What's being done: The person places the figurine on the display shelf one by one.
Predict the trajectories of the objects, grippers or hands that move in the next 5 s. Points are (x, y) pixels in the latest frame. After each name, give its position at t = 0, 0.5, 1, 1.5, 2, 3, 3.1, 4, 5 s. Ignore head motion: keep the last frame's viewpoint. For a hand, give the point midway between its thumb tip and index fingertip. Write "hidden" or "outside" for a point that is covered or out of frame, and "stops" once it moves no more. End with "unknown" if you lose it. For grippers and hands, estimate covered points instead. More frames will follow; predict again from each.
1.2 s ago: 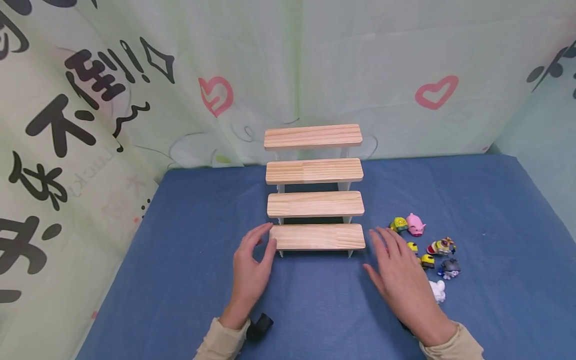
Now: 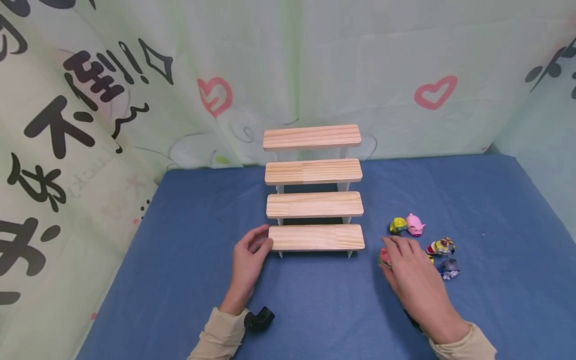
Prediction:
pink-hooded figurine with green body: (386, 258) (386, 259) (386, 259) (383, 255) (377, 245) (362, 219) (359, 216) (339, 186) (313, 157)
right hand: (386, 254) (386, 257) (385, 256) (382, 252) (377, 244) (364, 219) (362, 215) (340, 185) (313, 155)

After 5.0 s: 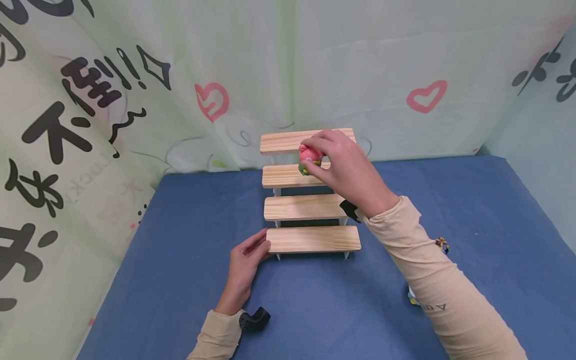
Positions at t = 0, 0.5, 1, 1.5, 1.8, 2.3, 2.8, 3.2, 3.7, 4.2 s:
pink-hooded figurine with green body: (310, 160) (298, 151) (290, 143) (284, 136) stops
right hand: (310, 158) (300, 149) (290, 142) (284, 134) (281, 133) (280, 131) (281, 131) (283, 129) (292, 133) (303, 143)

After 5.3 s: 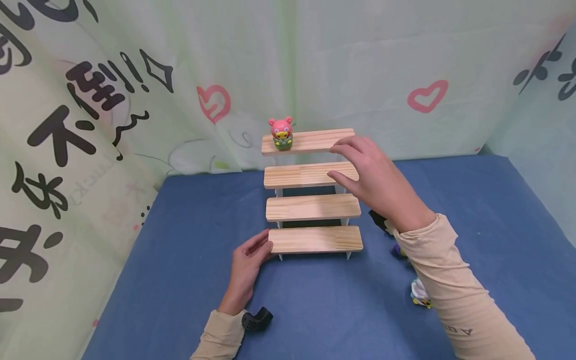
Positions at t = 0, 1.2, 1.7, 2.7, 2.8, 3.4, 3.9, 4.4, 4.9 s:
right hand: (337, 166) (359, 197) (366, 211) (381, 233) (383, 235) (397, 250) (406, 263) (411, 273) (414, 281)

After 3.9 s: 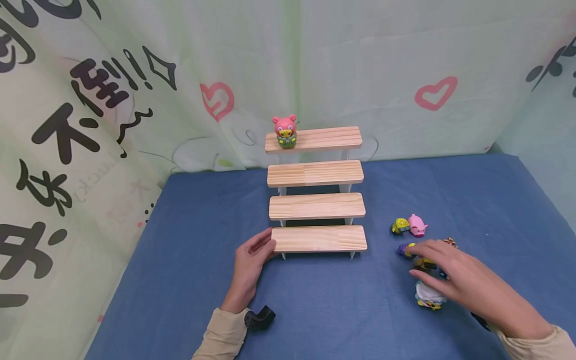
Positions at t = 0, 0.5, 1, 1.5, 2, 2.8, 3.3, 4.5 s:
white-hooded figurine with yellow body: (430, 294) (430, 294) (430, 294) (432, 294) (431, 294) (423, 279) (413, 264) (382, 228)
right hand: (412, 264) (416, 275) (419, 283) (421, 291) (422, 292) (416, 276) (408, 263) (379, 226)

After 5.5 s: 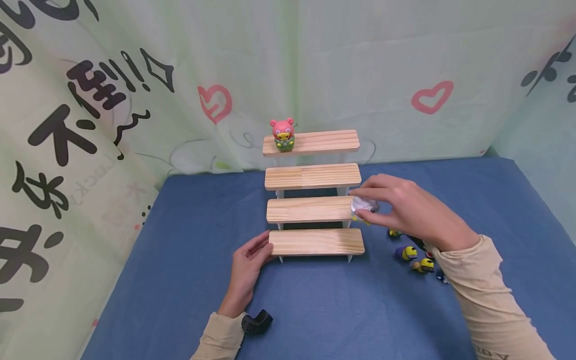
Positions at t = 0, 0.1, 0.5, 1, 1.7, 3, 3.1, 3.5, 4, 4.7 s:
white-hooded figurine with yellow body: (364, 208) (362, 206) (358, 198) (350, 186) (343, 169) (324, 144) (322, 142) (319, 135) (316, 132) (314, 132)
right hand: (360, 206) (359, 204) (355, 197) (349, 187) (339, 171) (321, 140) (319, 138) (316, 132) (313, 128) (312, 127)

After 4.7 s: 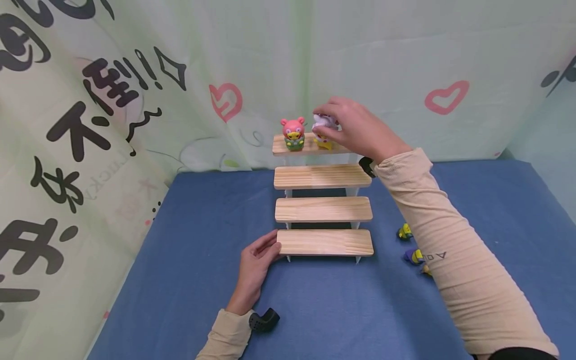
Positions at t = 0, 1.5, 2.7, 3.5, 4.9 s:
right hand: (323, 126) (339, 128) (359, 156) (374, 173) (399, 204)

